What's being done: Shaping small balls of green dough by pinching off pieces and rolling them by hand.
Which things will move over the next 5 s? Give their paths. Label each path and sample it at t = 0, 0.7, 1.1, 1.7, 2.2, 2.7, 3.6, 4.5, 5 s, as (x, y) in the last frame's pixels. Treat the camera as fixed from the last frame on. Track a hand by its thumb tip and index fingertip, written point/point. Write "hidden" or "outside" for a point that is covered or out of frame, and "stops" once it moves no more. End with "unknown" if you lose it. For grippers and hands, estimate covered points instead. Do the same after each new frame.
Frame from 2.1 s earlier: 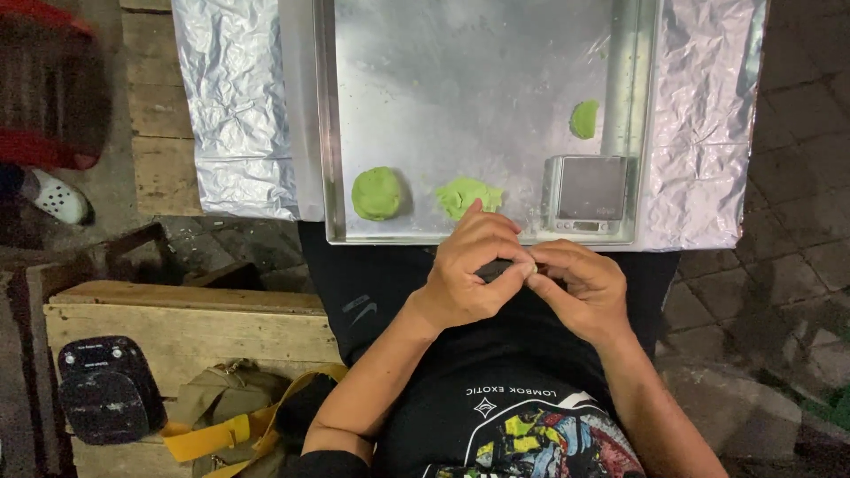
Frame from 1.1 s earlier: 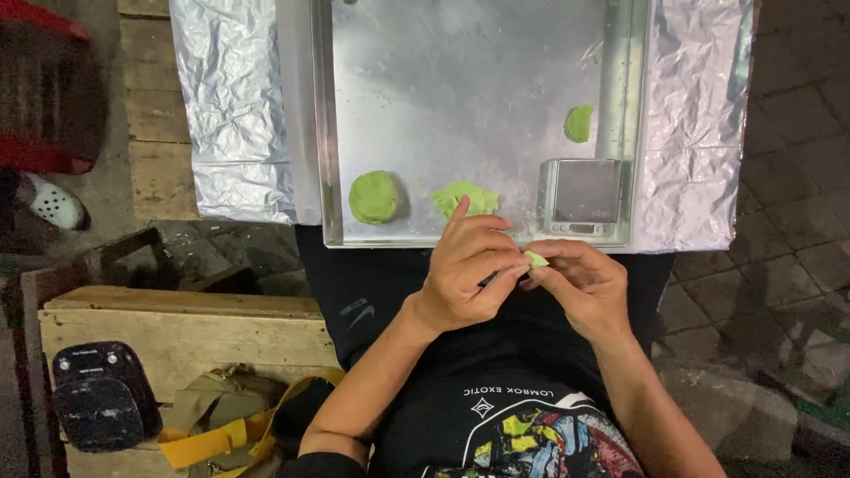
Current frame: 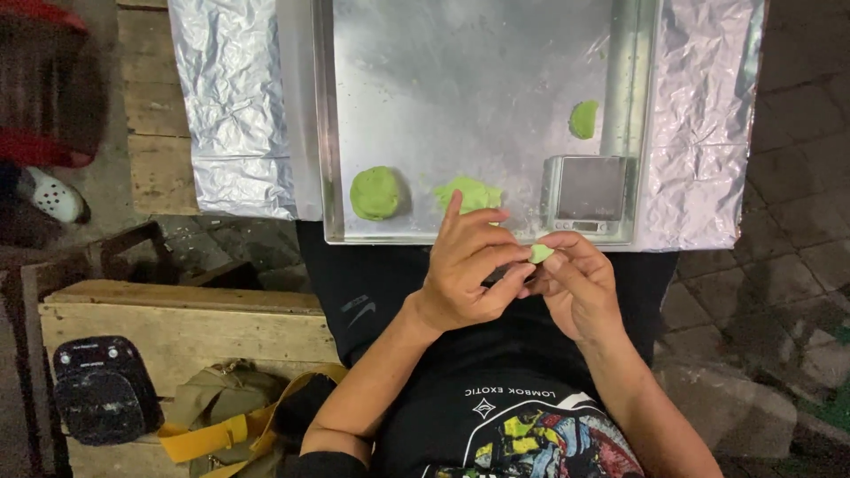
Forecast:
left hand: (534, 261)/(529, 256) (515, 274)/(500, 184) (538, 338)/(577, 192) (505, 313)/(570, 194) (460, 288)/(544, 168) (488, 296)/(585, 201) (527, 381)/(586, 256) (458, 201)/(548, 160) (470, 221)/(568, 197)
right hand: (550, 259)/(541, 244) (550, 292)/(525, 239) (604, 372)/(584, 227) (564, 431)/(595, 280) outside/(556, 346) (555, 454)/(587, 332) (558, 238)/(583, 198) (497, 430)/(478, 300) (483, 414)/(462, 310)

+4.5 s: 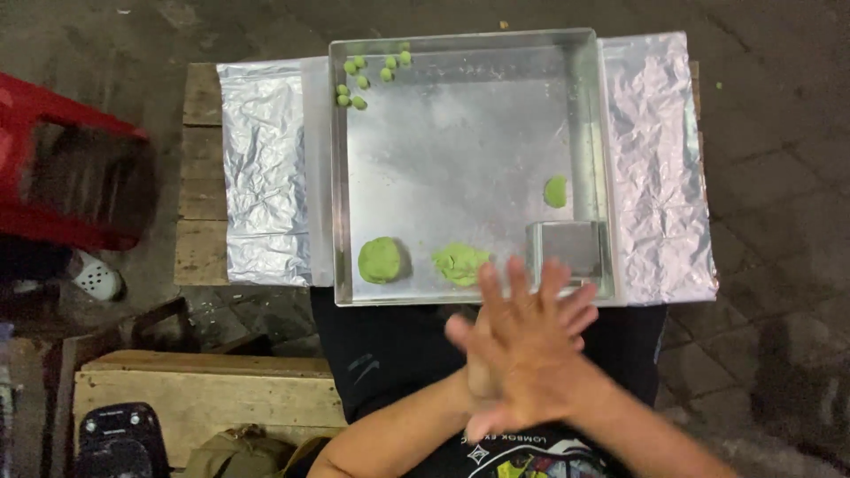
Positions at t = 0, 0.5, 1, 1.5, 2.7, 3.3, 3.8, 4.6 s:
small green dough piece: hidden hidden hidden hidden (483, 282) (504, 288) (354, 103) hidden
left hand: (438, 258)/(509, 223) (450, 275)/(530, 252) (447, 279)/(530, 258) (451, 275)/(520, 243) (415, 259)/(485, 234) (393, 278)/(445, 231) (400, 291)/(437, 256) (446, 276)/(444, 260)
right hand: (475, 449)/(448, 330) (467, 443)/(441, 343) (476, 440)/(451, 336) (452, 457)/(425, 353) (550, 342)/(541, 222) (535, 253)/(493, 258) (517, 235)/(505, 226) (484, 285)/(488, 268)

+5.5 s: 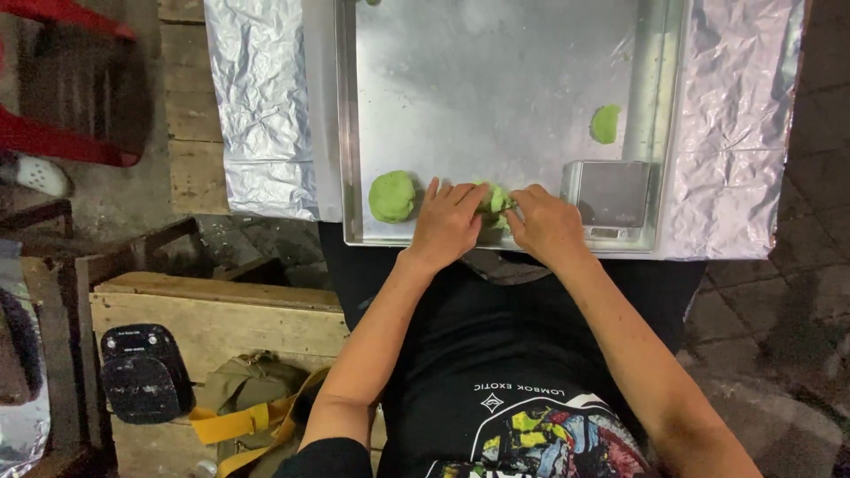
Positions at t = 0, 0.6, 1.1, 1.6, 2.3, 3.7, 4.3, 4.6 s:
small green dough piece: hidden hidden (546, 213) (616, 197) (549, 224) (600, 196) (542, 239) (537, 248)
left hand: (479, 214)/(486, 196) (474, 218)/(480, 196) (480, 209)/(483, 194) (484, 209)/(483, 192) (542, 237)/(547, 223) (481, 207)/(486, 210) (532, 244)/(540, 245) (540, 252)/(543, 237)
right hand: (505, 213)/(512, 196) (498, 206)/(500, 208) (547, 217)/(550, 203) (642, 193)/(638, 183) (550, 230)/(556, 225) (607, 204)/(609, 194) (550, 245)/(541, 237) (550, 250)/(548, 238)

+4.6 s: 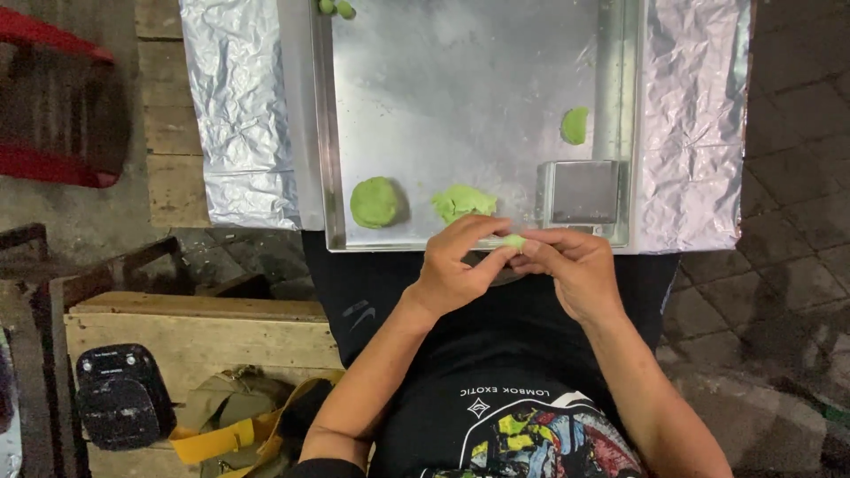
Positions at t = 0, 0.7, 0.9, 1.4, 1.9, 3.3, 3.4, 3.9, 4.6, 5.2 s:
small green dough piece: (513, 242) (515, 239) (518, 241) (526, 245) (514, 269) (529, 247) (530, 247) (528, 261) (534, 248) (529, 262)
left hand: (514, 242)/(515, 227) (506, 235)/(512, 231) (509, 238)/(515, 232) (519, 247)/(522, 239) (512, 269)/(510, 255) (515, 244)/(519, 240) (516, 245)/(521, 242) (516, 256)/(519, 250) (517, 247)/(523, 248) (520, 264)/(520, 244)
right hand: (525, 241)/(523, 231) (514, 247)/(521, 228) (519, 248)/(520, 230) (536, 244)/(533, 241) (520, 254)/(509, 271) (527, 259)/(536, 235) (530, 257)/(539, 236) (535, 264)/(527, 254) (541, 254)/(537, 240) (529, 269)/(534, 256)

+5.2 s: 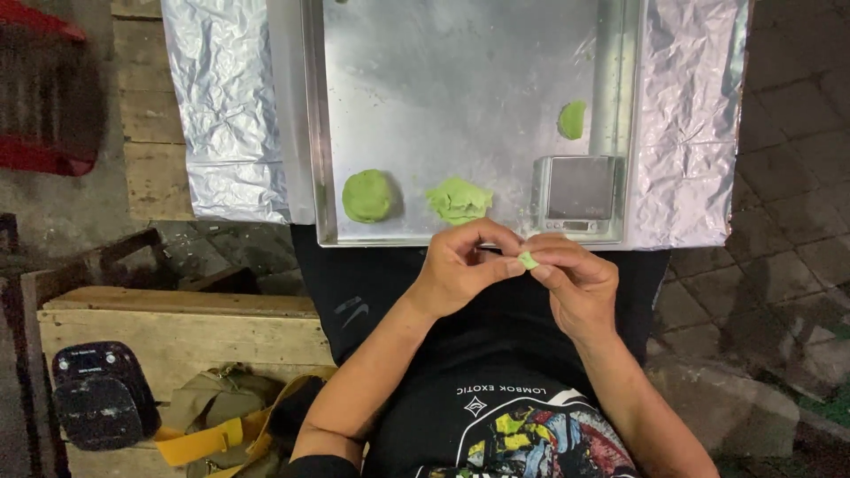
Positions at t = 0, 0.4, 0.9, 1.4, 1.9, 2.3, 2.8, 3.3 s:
left hand: (521, 263)/(521, 243) (518, 266)/(514, 251) (522, 259)/(521, 245) (518, 252)/(522, 250) (450, 201)/(493, 154) (441, 207)/(486, 153) (480, 317)/(522, 188) (487, 273)/(521, 179)
right hand: (528, 267)/(533, 254) (523, 277)/(528, 255) (523, 266)/(530, 245) (521, 263)/(532, 249) (480, 293)/(476, 273) (488, 285)/(475, 265) (536, 270)/(574, 179) (521, 418)/(513, 259)

